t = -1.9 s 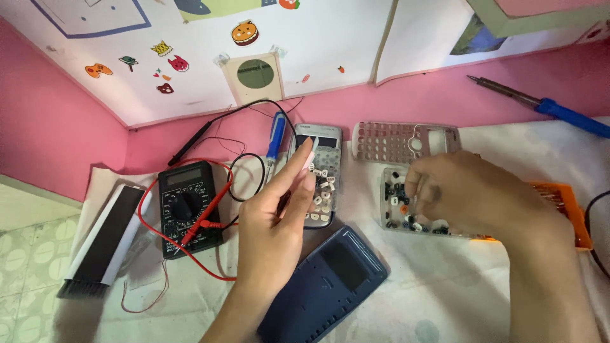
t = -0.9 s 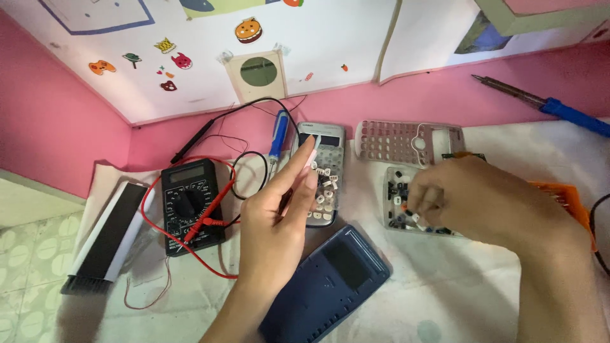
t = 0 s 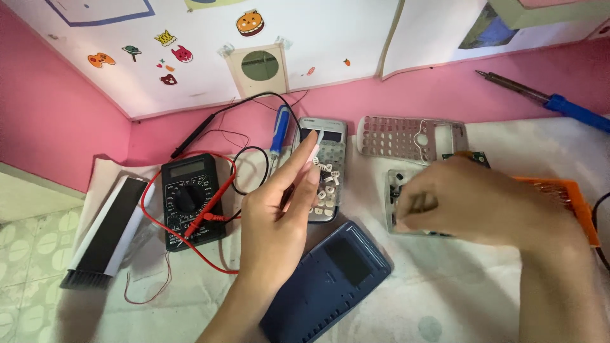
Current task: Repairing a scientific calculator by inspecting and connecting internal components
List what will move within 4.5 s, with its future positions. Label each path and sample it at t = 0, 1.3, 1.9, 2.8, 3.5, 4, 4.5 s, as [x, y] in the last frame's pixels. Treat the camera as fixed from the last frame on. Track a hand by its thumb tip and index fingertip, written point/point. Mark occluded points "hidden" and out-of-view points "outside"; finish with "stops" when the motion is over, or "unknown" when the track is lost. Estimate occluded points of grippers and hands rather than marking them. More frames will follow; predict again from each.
pink pen-shaped cleaning tool: [309, 163] [337, 174] [338, 180] [328, 178] [331, 185] [324, 185] [337, 184]
small white calculator key: hidden [363, 164] [359, 169] [352, 161] [352, 173] [346, 171] [361, 166]
left hand: [311, 179]/[310, 140] [333, 203]/[335, 146] [335, 203]/[338, 151] [328, 190]/[333, 142] [334, 196]/[334, 153] [336, 192]/[340, 152] [347, 193]/[345, 150]
right hand: [402, 226]/[408, 236] [369, 169]/[360, 157] [365, 174]/[358, 161] [360, 163]/[354, 161] [357, 167]/[360, 171] [352, 165]/[349, 137] [365, 166]/[360, 133]

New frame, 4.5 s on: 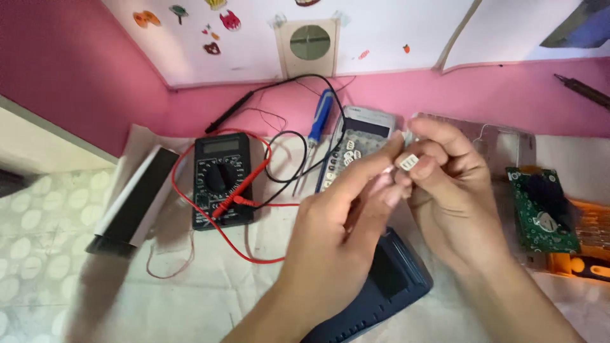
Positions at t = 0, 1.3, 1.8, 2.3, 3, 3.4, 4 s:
pink pen-shaped cleaning tool: [383, 179] [370, 180] [374, 183] [377, 187] [374, 184] [371, 182] [373, 186]
small white calculator key: [409, 162] [391, 165] [396, 167] stops
left hand: [395, 191]/[398, 141] [379, 193]/[384, 135] [380, 196]/[389, 141] [389, 202]/[393, 147] [385, 196]/[392, 142] [381, 194]/[386, 138] [385, 200]/[391, 144]
right hand: [415, 163]/[412, 125] [402, 174]/[398, 146] [402, 170]/[404, 146] [399, 171]/[400, 147] [395, 168]/[388, 147] [394, 169]/[389, 143] [402, 166]/[389, 142]

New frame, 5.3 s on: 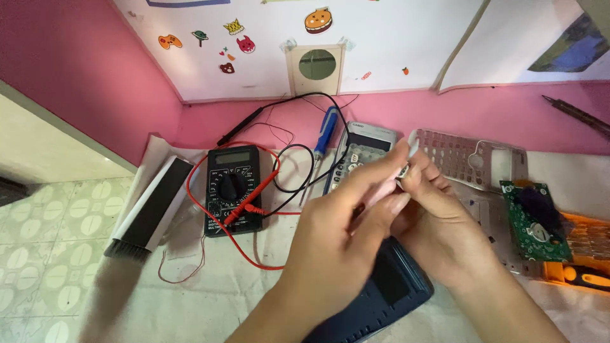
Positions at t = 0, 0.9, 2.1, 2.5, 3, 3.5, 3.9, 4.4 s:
small white calculator key: [403, 171] hidden [403, 165] [398, 164] [414, 159] [414, 170] [414, 170] [409, 165]
left hand: [395, 200]/[404, 146] [392, 201]/[400, 148] [399, 195]/[406, 145] [396, 191]/[403, 144] [403, 196]/[404, 142] [407, 200]/[411, 146] [410, 199]/[412, 146] [404, 194]/[404, 140]
right hand: [408, 171]/[405, 165] [405, 179]/[409, 155] [413, 172]/[420, 155] [408, 171]/[414, 154] [427, 160]/[404, 157] [419, 173]/[412, 184] [417, 172]/[411, 173] [416, 169]/[414, 158]

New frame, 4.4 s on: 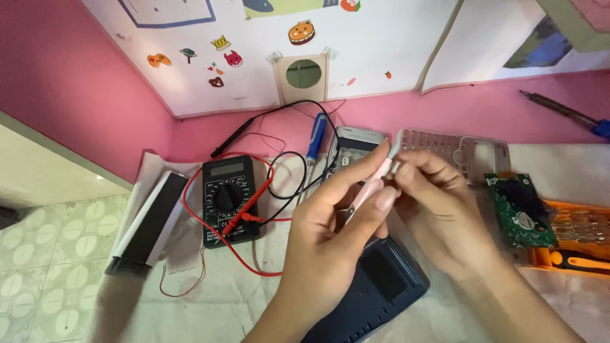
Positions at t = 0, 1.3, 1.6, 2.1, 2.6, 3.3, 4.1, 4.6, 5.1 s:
pink pen-shaped cleaning tool: [374, 185] [376, 186] [373, 186] [375, 186] [368, 187] [375, 192] [357, 183] [366, 187] [359, 183]
small white calculator key: [395, 167] [394, 165] [388, 167] [386, 170] [384, 173] [380, 169] [377, 165] [374, 167] [370, 169]
left hand: [389, 196]/[387, 145] [387, 198]/[383, 149] [384, 198]/[381, 147] [386, 198]/[382, 149] [380, 195]/[375, 147] [385, 203]/[382, 158] [370, 192]/[362, 149] [379, 198]/[373, 149] [371, 192]/[365, 145]
right hand: [402, 171]/[399, 160] [402, 158]/[376, 162] [396, 160]/[379, 180] [392, 169]/[381, 165] [393, 172]/[379, 178] [397, 164]/[379, 174] [383, 174]/[374, 155] [384, 173]/[376, 166] [382, 171]/[368, 181]

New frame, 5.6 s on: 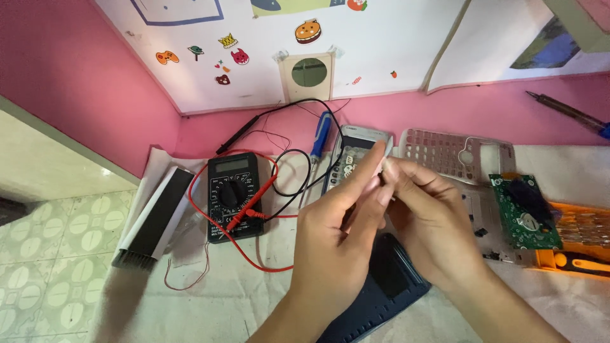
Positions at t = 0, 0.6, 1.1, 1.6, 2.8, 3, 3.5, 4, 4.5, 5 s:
pink pen-shaped cleaning tool: [373, 182] [372, 180] [375, 180] [382, 169] [328, 161] [332, 159] [363, 176] [368, 177] [368, 183] [370, 188]
left hand: [384, 194]/[380, 148] [380, 192]/[384, 145] [378, 191]/[380, 146] [381, 184]/[392, 143] [337, 164]/[333, 125] [341, 164]/[336, 126] [368, 187]/[371, 148] [373, 187]/[379, 150] [376, 188]/[381, 151] [378, 189]/[384, 156]
right hand: [390, 167]/[372, 171] [392, 167]/[374, 171] [390, 169]/[382, 171] [399, 167]/[382, 171] [375, 175]/[363, 164] [379, 165]/[373, 152] [458, 183]/[449, 176] [468, 231]/[452, 231] [459, 233]/[448, 234] [477, 239]/[457, 244]

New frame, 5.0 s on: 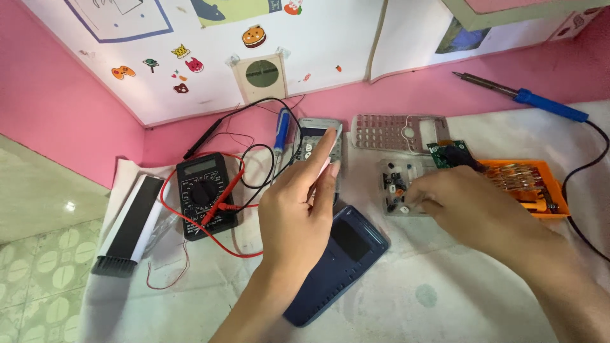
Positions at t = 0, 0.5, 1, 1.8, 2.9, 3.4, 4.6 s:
pink pen-shaped cleaning tool: [324, 166] [328, 166] [330, 163] [315, 156] [325, 160] [326, 160] [333, 163]
small white calculator key: hidden [418, 206] [417, 199] [366, 151] [337, 149] [337, 149] [354, 148]
left hand: [331, 167]/[331, 137] [334, 168]/[335, 136] [334, 168]/[335, 136] [327, 160]/[321, 126] [337, 164]/[329, 131] [337, 165]/[332, 131] [342, 165]/[349, 126]
right hand: [426, 202]/[412, 210] [426, 203]/[408, 205] [427, 199]/[406, 199] [374, 156]/[360, 132] [346, 152]/[344, 133] [343, 154]/[337, 140] [358, 153]/[358, 141]

